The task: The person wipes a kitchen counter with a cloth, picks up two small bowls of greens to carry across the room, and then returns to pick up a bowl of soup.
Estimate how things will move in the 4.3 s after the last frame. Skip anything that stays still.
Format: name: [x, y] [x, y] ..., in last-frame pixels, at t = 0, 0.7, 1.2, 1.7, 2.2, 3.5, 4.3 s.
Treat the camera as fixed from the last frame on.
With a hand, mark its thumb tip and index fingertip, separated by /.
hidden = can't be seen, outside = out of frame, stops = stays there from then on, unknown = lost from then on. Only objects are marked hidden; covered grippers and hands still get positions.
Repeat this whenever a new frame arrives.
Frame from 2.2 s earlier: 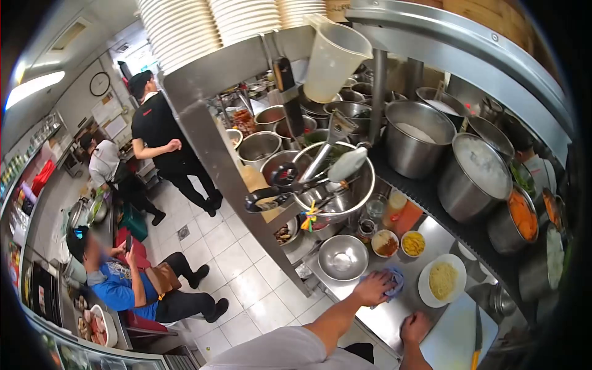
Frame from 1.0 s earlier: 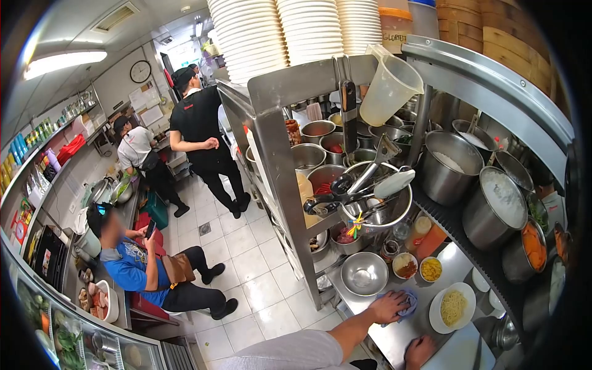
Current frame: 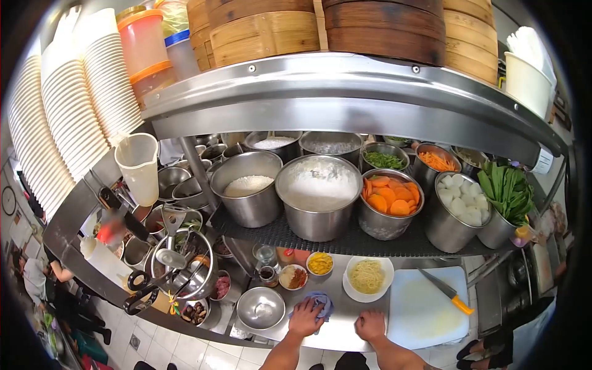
blue cloth: [317, 306] [315, 307] [316, 305] [316, 306] [310, 312] [308, 316] [308, 317]
right hand: [360, 320]/[362, 319] [360, 320]/[362, 318] [360, 319]/[362, 316] [360, 319]/[362, 318] [358, 323]/[360, 322] outside outside

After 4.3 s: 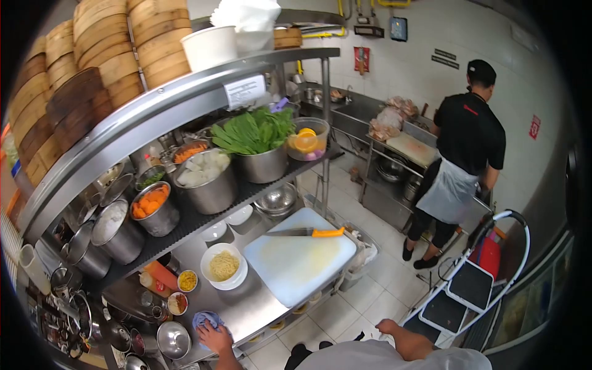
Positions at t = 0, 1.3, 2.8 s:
right hand: [373, 330]/[376, 329] [289, 71]/[281, 50] [280, 63]/[279, 47]

